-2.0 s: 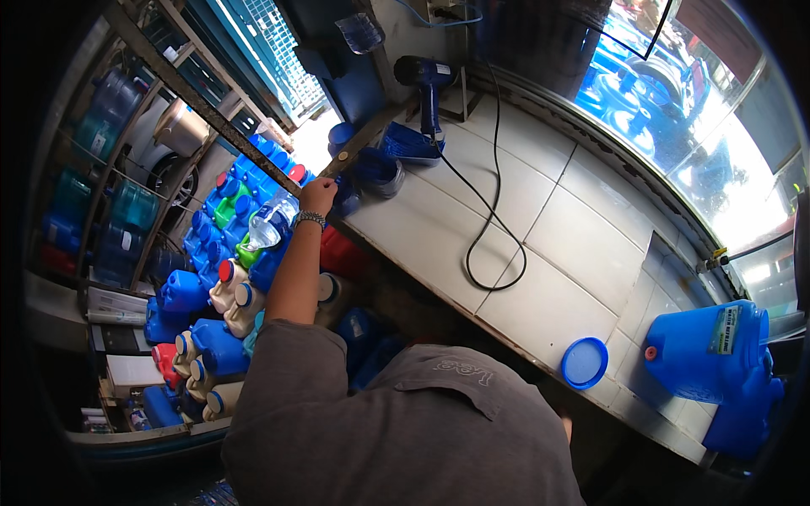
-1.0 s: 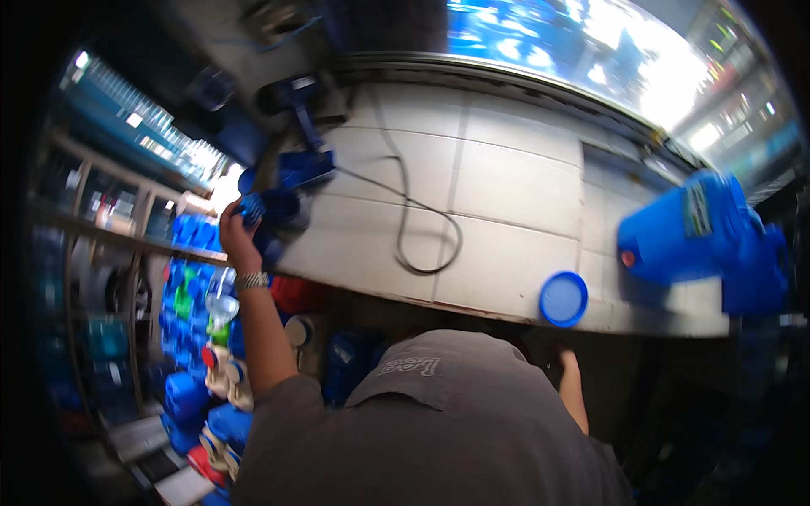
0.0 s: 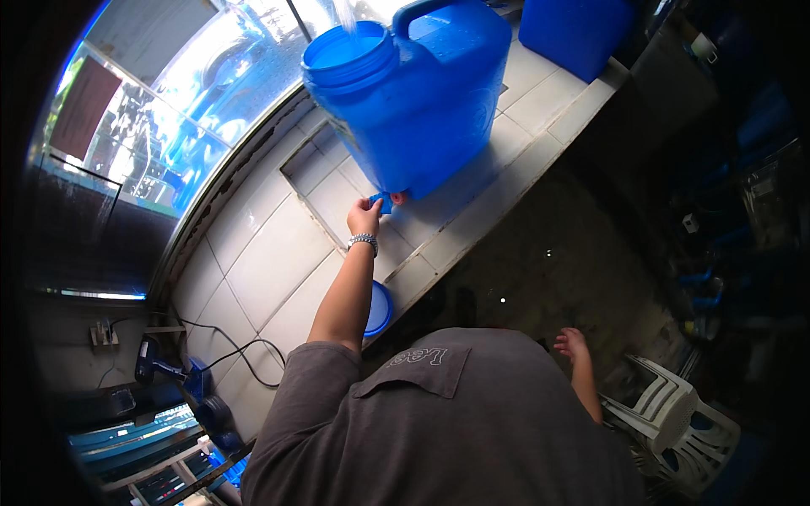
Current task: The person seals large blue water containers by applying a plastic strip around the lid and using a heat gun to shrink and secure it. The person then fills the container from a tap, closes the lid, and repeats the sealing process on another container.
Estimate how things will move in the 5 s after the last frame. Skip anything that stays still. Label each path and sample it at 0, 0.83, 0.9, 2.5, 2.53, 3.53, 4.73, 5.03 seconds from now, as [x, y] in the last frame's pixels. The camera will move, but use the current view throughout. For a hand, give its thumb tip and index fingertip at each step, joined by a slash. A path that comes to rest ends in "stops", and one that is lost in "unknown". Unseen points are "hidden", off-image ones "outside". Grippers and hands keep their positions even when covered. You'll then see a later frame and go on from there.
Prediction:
small blue plastic seal sleeve: [381, 204] [392, 206] stops
left hand: [380, 198]/[374, 203] [383, 198]/[374, 201] [388, 201]/[373, 198] [330, 93]/[317, 85] [329, 81]/[317, 74] [328, 103]/[320, 91] [313, 272]/[305, 257] [335, 245]/[326, 230]
right hand: [563, 328]/[562, 328] [569, 308]/[567, 309] [570, 309]/[568, 310] [579, 322]/[577, 323] [578, 327]/[577, 327] [576, 333]/[574, 334] [464, 5]/[474, 10] outside/[468, 3]

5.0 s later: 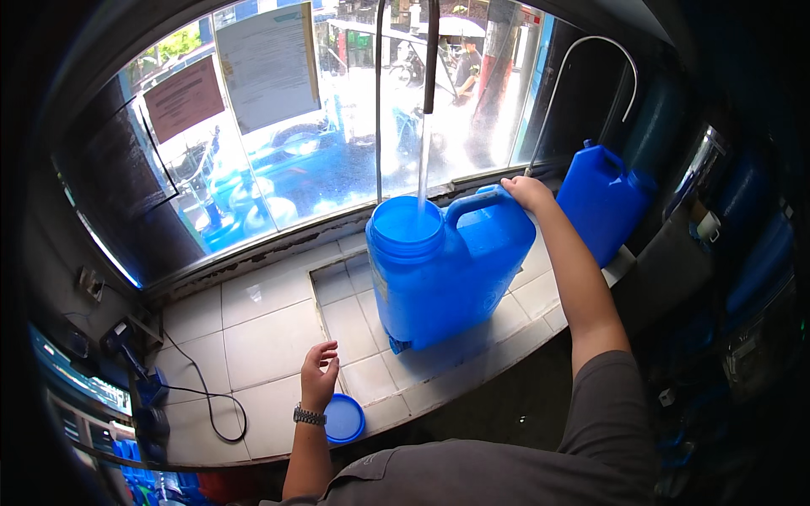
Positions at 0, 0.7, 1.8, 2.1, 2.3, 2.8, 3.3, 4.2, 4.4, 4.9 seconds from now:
left hand: [336, 360]/[333, 345] [323, 367]/[321, 355] [394, 251]/[393, 232] [394, 260]/[390, 246] [388, 257]/[388, 250] [395, 257]/[395, 251] [397, 260]/[397, 255] [385, 244]/[387, 235] [382, 240]/[385, 231] [378, 246]/[383, 232]
right hand: [505, 183]/[512, 189] [510, 190]/[517, 195] [503, 491]/[511, 492] [501, 485]/[508, 487] [501, 484]/[509, 486] [506, 482]/[513, 485] [497, 494]/[501, 498] outside outside outside

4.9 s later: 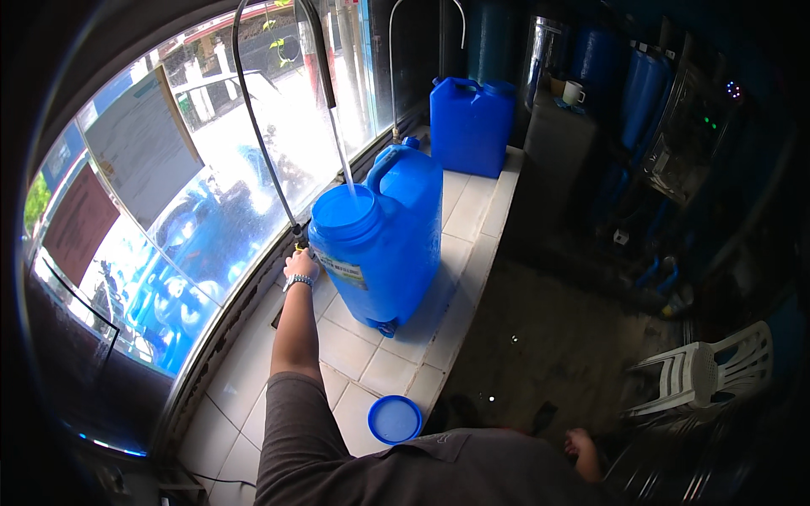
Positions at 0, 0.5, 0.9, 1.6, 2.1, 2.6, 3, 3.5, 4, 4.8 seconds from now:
left hand: [312, 264]/[308, 250] [316, 266]/[309, 253] [316, 266]/[307, 253] [315, 268]/[307, 254] [318, 271]/[308, 253] [321, 271]/[308, 252] [322, 273]/[308, 254] [321, 270]/[312, 263] [322, 272]/[310, 254] [342, 311]/[328, 295]

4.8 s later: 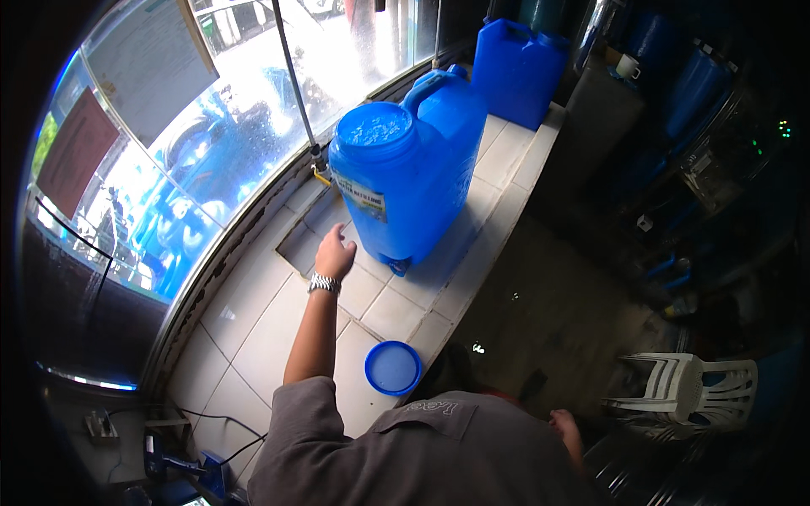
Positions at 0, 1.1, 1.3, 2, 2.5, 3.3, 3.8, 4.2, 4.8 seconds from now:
round blue screw lid: [394, 368] [425, 297] [433, 286] [490, 223] [490, 218] [465, 105] [359, 132] [361, 129] [362, 136]
translucent inner lid liner: [394, 368] hidden hidden [342, 140] [377, 120] hidden hidden hidden hidden
black heat gun power cord: [247, 434] [247, 434] [247, 434] [247, 434] [247, 434] [247, 434] [247, 434] [247, 434] [281, 469]
left hand: [353, 242]/[340, 224] [383, 289]/[414, 267] [394, 292]/[425, 262] [317, 131]/[308, 134] [401, 129]/[367, 109] [387, 119]/[356, 111] [344, 352]/[328, 349] [329, 360]/[318, 357] [314, 478]/[306, 480]
right hand: [551, 411]/[551, 413] [440, 325]/[423, 271] [458, 313]/[425, 266] [508, 256]/[486, 197] [505, 246]/[482, 194] [471, 149]/[453, 79] [383, 160]/[337, 129] [375, 159]/[334, 120] [394, 155]/[333, 143]

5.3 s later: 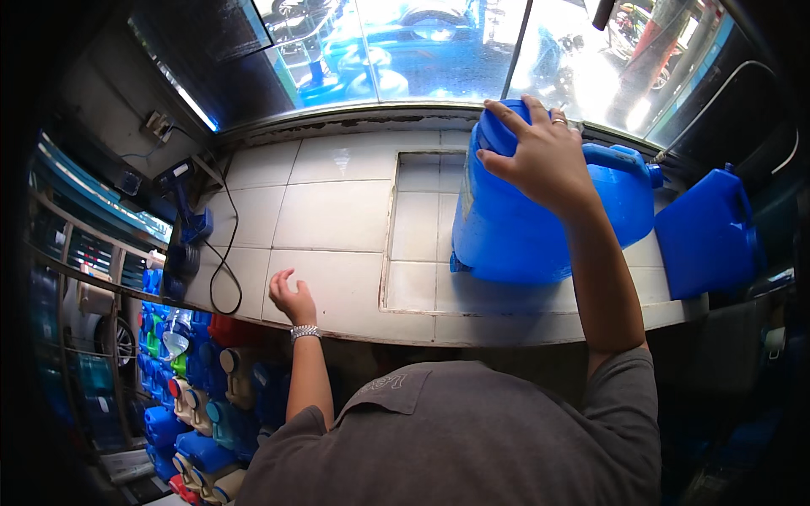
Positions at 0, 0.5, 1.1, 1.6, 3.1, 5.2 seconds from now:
large light-blue water container with label: [538, 213] [538, 213] [538, 213] [538, 213] [538, 213] [538, 290]
round blue screw lid: [516, 132] [522, 130] [515, 132] [522, 141] [543, 141] [555, 340]
small blue plastic seal sleeve: [457, 263] [457, 263] [457, 263] [457, 263] [457, 263] [447, 294]
left hand: [296, 282]/[291, 272] [346, 291]/[345, 282] [360, 298]/[361, 289] [361, 296]/[362, 288] [365, 299]/[366, 290] [454, 225]/[467, 237]
right hand: [494, 157]/[497, 104] [525, 170]/[497, 114] [476, 152]/[486, 101] [510, 177]/[479, 121] [464, 146]/[461, 118] [625, 305]/[630, 317]

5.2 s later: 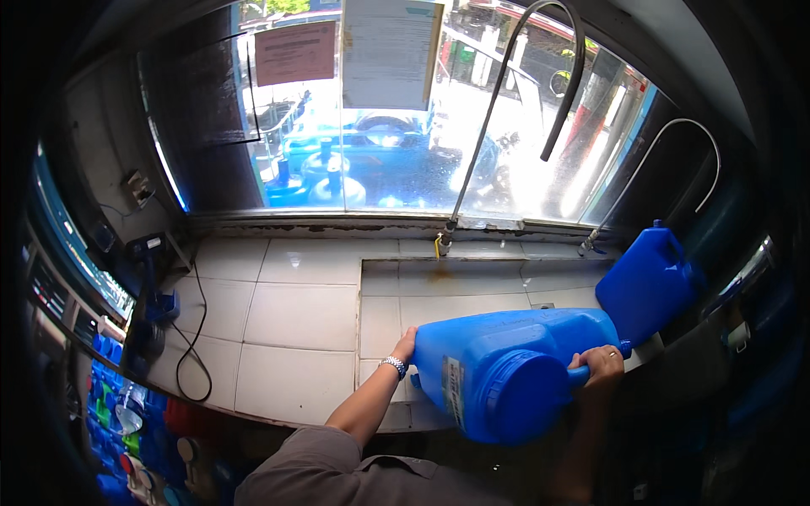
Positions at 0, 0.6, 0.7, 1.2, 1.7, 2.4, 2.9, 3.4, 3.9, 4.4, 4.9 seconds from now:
large light-blue water container with label: [500, 364] [342, 371] [303, 375] [238, 325] [232, 302] stops
round blue screw lid: [525, 397] [345, 447] [287, 459] [185, 361] [166, 298] stops
small blue plastic seal sleeve: [416, 381] hidden hidden hidden hidden hidden hidden [285, 403] stops
long blue printed shrink band: hidden hidden hidden hidden hidden hidden [126, 287] [179, 420] [170, 390] [194, 296] [173, 312]
left hand: [414, 321]/[426, 331] [283, 417]/[296, 411] [295, 429]/[301, 424] [267, 411]/[254, 408] [153, 303]/[151, 302] [178, 305]/[174, 301] [120, 273]/[129, 279] [156, 408]/[176, 394] [140, 388]/[127, 365] [150, 265]/[158, 246] [169, 341]/[168, 248]
right hand: [579, 355]/[586, 362] [359, 336]/[378, 340] [278, 347]/[295, 348] [194, 273]/[199, 266] [325, 235]/[342, 200] [446, 420]/[463, 407] [280, 419]/[294, 392] [181, 407]/[178, 397] [195, 384]/[192, 346] [209, 248]/[219, 234] [196, 328]/[229, 265]

